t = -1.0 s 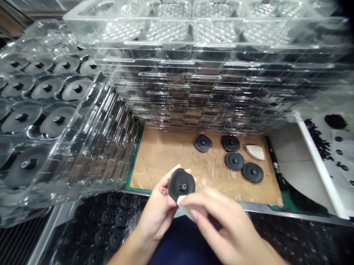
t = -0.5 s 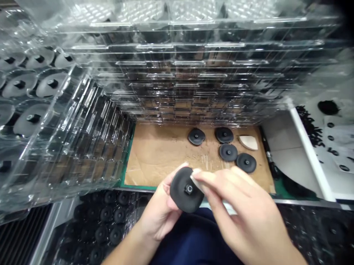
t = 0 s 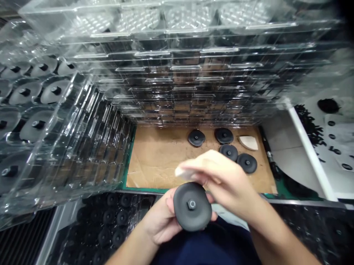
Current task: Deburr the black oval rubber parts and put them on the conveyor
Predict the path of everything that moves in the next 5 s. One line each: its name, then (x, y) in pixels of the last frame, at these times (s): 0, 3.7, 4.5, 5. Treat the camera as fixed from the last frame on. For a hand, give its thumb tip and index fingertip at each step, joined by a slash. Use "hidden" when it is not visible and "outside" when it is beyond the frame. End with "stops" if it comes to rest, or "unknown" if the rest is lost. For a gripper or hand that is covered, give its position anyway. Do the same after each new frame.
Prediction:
black oval rubber part: (192, 206) hidden (170, 189) (179, 194)
cream wedge-shaped pad: (185, 173) (176, 176) (170, 213) (194, 194)
right hand: (196, 177)/(179, 175) (193, 177)/(174, 182) (173, 206)/(158, 200) (200, 195)/(186, 189)

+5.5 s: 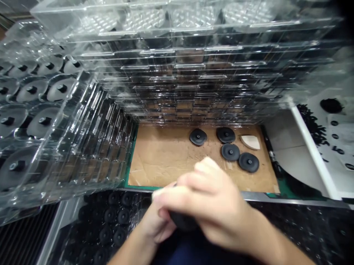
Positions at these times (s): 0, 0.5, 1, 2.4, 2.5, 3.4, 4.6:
black oval rubber part: (183, 217) (179, 195) (181, 202) (181, 199) (176, 203) (176, 188) (180, 185)
cream wedge-shaped pad: (158, 195) (203, 172) (201, 168) (181, 171) (155, 186) hidden (164, 194)
left hand: (173, 208)/(195, 184) (161, 201)/(185, 174) (166, 208)/(187, 179) (172, 216)/(185, 180) (174, 212)/(183, 179) (169, 201)/(173, 168) (179, 195)/(184, 171)
right hand: (184, 194)/(166, 196) (206, 177)/(203, 167) (204, 171)/(199, 165) (185, 179)/(169, 177) (183, 183)/(162, 183) (193, 189)/(186, 188) (180, 202)/(164, 198)

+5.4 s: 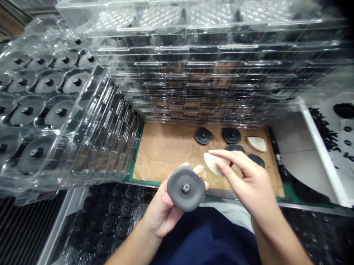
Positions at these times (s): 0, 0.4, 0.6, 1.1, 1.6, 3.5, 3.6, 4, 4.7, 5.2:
black oval rubber part: (186, 188) (185, 187) (187, 187) (190, 188) (182, 177) (190, 185) (193, 188) (188, 185) (178, 180) (190, 187)
cream wedge-shaped pad: (213, 163) (205, 181) (208, 181) (208, 179) (208, 178) hidden (215, 166) (211, 168) (203, 172) (195, 176)
left hand: (172, 197)/(188, 166) (169, 194)/(186, 166) (174, 196)/(188, 168) (190, 196)/(190, 169) (178, 184)/(181, 159) (191, 194)/(192, 166) (199, 197)/(201, 168) (198, 197)/(199, 181) (176, 192)/(174, 162) (195, 200)/(191, 167)
right hand: (215, 164)/(207, 156) (206, 181)/(201, 176) (206, 186)/(203, 174) (212, 191)/(194, 184) (209, 175)/(204, 171) (204, 179)/(197, 180) (216, 170)/(206, 161) (197, 189)/(178, 190) (202, 175)/(194, 173) (204, 180)/(186, 176)

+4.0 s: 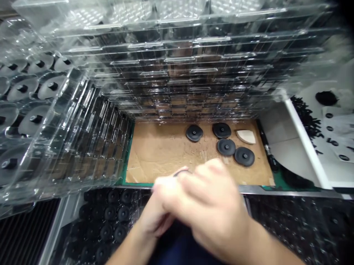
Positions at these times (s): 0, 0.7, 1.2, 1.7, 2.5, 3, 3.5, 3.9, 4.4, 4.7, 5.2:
black oval rubber part: (174, 184) (166, 180) (178, 186) (176, 184) (173, 180) (175, 186) (172, 189) (169, 192) (172, 197) (174, 198) (175, 195)
cream wedge-shaped pad: (197, 165) (187, 170) (176, 176) (153, 174) (158, 199) (186, 194) hidden hidden hidden hidden (197, 181)
left hand: (183, 195)/(186, 180) (163, 192)/(162, 162) (182, 198)/(180, 166) unknown
right hand: (179, 188)/(162, 191) (193, 173)/(185, 171) (188, 178)/(170, 176) (184, 178)/(163, 174) (175, 198)/(158, 189) (199, 192)/(183, 184) (179, 185)/(164, 190) (192, 184)/(186, 186) (189, 193)/(194, 206) (188, 192)/(194, 206) (200, 180)/(193, 176)

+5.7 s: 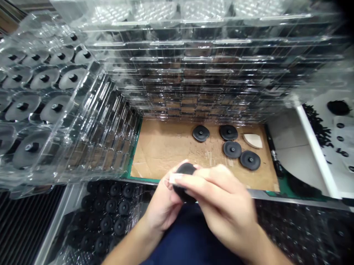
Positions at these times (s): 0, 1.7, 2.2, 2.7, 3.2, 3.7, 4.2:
black oval rubber part: (186, 183) hidden (177, 187) (176, 183) (190, 197) (191, 208) (197, 210)
cream wedge-shaped pad: (176, 179) hidden (186, 165) stops
right hand: (202, 179)/(183, 173) (181, 186)/(169, 192) (191, 164)/(186, 160) (200, 179)/(191, 178) (202, 196)/(198, 185) (198, 218)/(196, 210) (207, 223)/(209, 216)

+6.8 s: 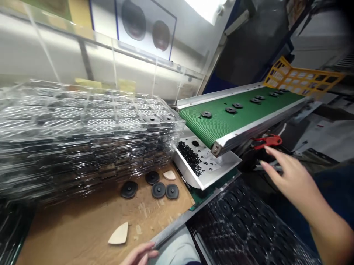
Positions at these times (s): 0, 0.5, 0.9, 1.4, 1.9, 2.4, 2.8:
cream wedge-shaped pad: (119, 234) (119, 234) (119, 234) (119, 234) (113, 253) outside (138, 234)
black oval rubber part: (206, 115) (204, 116) (184, 153) outside outside (93, 261) (106, 256)
right hand: (262, 163)/(264, 150) (199, 109)/(205, 107) unknown

